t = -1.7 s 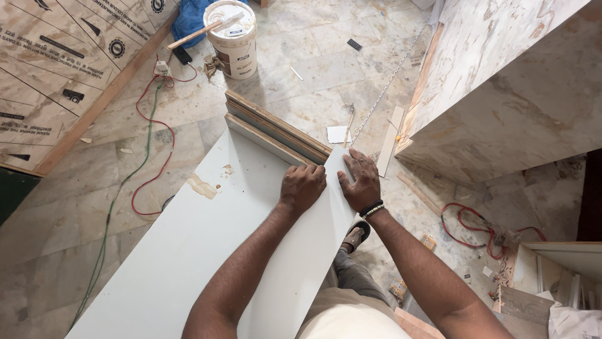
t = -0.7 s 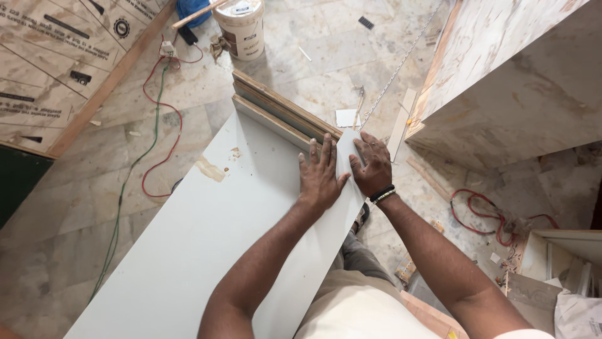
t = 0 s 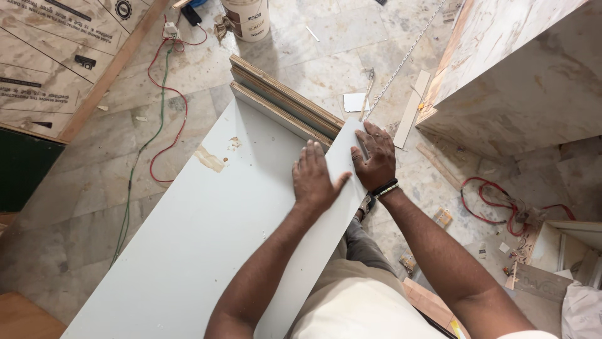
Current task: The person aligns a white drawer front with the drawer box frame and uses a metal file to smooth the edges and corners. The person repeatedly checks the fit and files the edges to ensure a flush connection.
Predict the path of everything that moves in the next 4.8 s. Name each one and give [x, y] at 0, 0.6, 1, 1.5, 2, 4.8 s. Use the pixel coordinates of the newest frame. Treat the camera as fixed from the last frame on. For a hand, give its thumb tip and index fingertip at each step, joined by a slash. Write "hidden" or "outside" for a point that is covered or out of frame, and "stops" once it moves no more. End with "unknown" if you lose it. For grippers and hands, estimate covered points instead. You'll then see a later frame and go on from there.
long white drawer front panel: [312, 235] [314, 230] [313, 230] [315, 230] [317, 227] outside
left hand: [348, 174]/[316, 144] [332, 142]/[326, 145] [332, 141]/[325, 147] [326, 138]/[323, 145] [336, 145]/[327, 149] outside
right hand: [353, 147]/[358, 130] [353, 148]/[358, 131] [352, 148]/[357, 130] [354, 147]/[359, 130] [355, 145]/[360, 128] [207, 303]/[203, 258]

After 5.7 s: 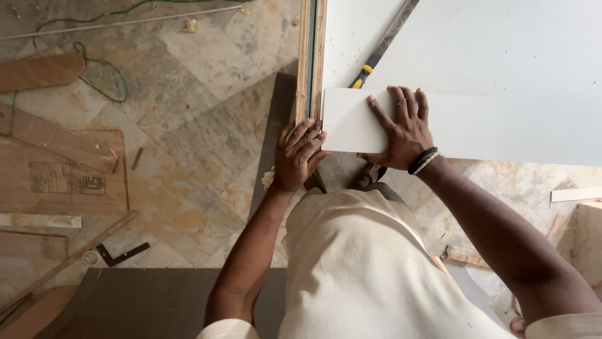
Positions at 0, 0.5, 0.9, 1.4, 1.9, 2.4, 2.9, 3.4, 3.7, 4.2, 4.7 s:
long white drawer front panel: [461, 127] [513, 145] [592, 180] [577, 157] [584, 159] [580, 159] [586, 160] [564, 135] [526, 140] [481, 137] [479, 118]
left hand: [332, 151]/[324, 134] [376, 167]/[367, 127] [389, 122]/[365, 91] [481, 134]/[473, 100] [566, 158]/[550, 120] [553, 165]/[550, 121] [577, 194]/[572, 139] [571, 181]/[542, 124] [498, 137]/[464, 96] [443, 158]/[402, 132] [368, 259]/[369, 258]
right hand: [362, 158]/[371, 98] [351, 164]/[362, 102] [431, 176]/[459, 127] [579, 191]/outside [584, 193]/outside [586, 198]/[601, 189] [588, 171]/outside outside outside [438, 159]/[442, 120] [425, 150]/[419, 141]

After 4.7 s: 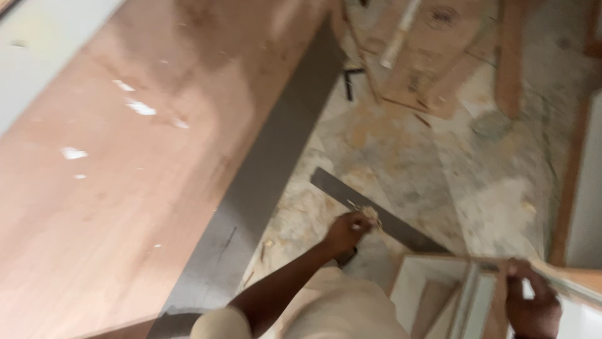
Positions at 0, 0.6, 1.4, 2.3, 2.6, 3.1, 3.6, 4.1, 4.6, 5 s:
long white drawer front panel: [576, 315] [485, 250] [521, 275] outside outside outside outside outside outside outside
left hand: [372, 223]/[368, 226] [451, 184]/[439, 178] [461, 188]/[451, 196] [462, 175]/[456, 146] [505, 262]/[524, 248] [488, 309]/[501, 289] [471, 338]/outside outside outside outside
right hand: [506, 267]/[513, 261] [512, 222]/[522, 222] [577, 219]/[564, 234] outside outside outside outside outside outside outside

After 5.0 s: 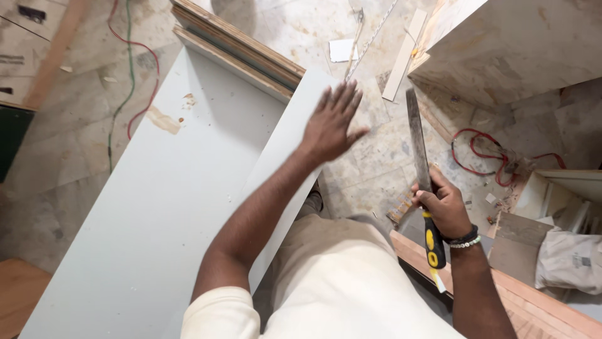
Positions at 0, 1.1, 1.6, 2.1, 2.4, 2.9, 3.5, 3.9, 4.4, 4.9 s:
long white drawer front panel: [263, 193] [263, 236] [256, 226] [261, 221] [263, 217] [267, 221] [265, 241] [250, 236] [257, 194] [260, 174]
metal file with black and yellow handle: [423, 179] [371, 90] [372, 84] [361, 86] [368, 88] [375, 94] [392, 103] [403, 54] [387, 92] [385, 92]
left hand: [369, 127]/[359, 92] [307, 89]/[301, 120] [302, 81]/[303, 112] [301, 83]/[301, 113] [299, 82]/[300, 115] [300, 82]/[301, 115] [294, 85]/[298, 119] [316, 81]/[292, 75] [331, 91]/[327, 91] [336, 93]/[331, 87]
right hand: [418, 194]/[415, 174] [374, 90]/[353, 85] [364, 83]/[347, 83] [362, 87]/[347, 85] [369, 89]/[355, 85] [367, 88]/[354, 86] [374, 97]/[356, 96] [403, 54]/[385, 48] [383, 82]/[368, 75] [381, 81]/[366, 75]

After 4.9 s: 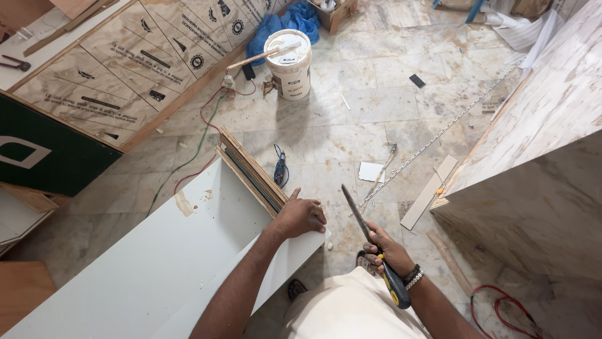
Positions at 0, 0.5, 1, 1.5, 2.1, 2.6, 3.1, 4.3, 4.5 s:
long white drawer front panel: [235, 282] [271, 266] [274, 264] [275, 260] [245, 273] [244, 284] [237, 289] stops
left hand: [325, 233]/[324, 226] [320, 214]/[316, 212] [315, 222]/[313, 217] [318, 212]/[311, 211] [332, 244]/[324, 232] [334, 240]/[329, 239] [333, 238]/[326, 236] [306, 202]/[300, 196] [305, 201]/[300, 194]

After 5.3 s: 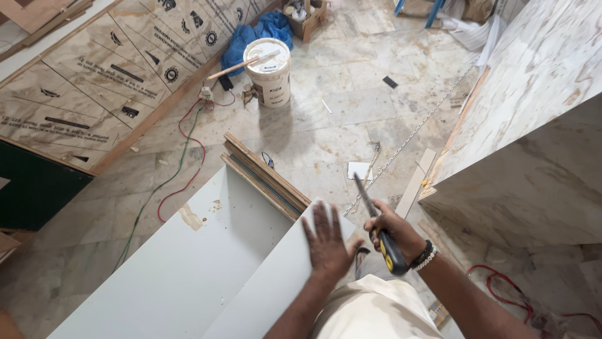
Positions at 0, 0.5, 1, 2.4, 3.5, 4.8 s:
long white drawer front panel: [277, 282] [291, 241] [324, 207] [324, 207] [324, 207] [279, 247]
metal file with black and yellow handle: [378, 224] [349, 202] [318, 208] [324, 212] [311, 195] [287, 206]
left hand: [361, 235]/[329, 201] [369, 228]/[340, 184] [318, 183]/[317, 188] [323, 174]/[325, 186] [306, 153]/[310, 165] [236, 205]/[243, 215]
right hand: [376, 220]/[368, 201] [346, 191]/[332, 190] [338, 213]/[330, 209] [334, 209]/[335, 221] [330, 207]/[333, 221] [315, 224]/[319, 219]

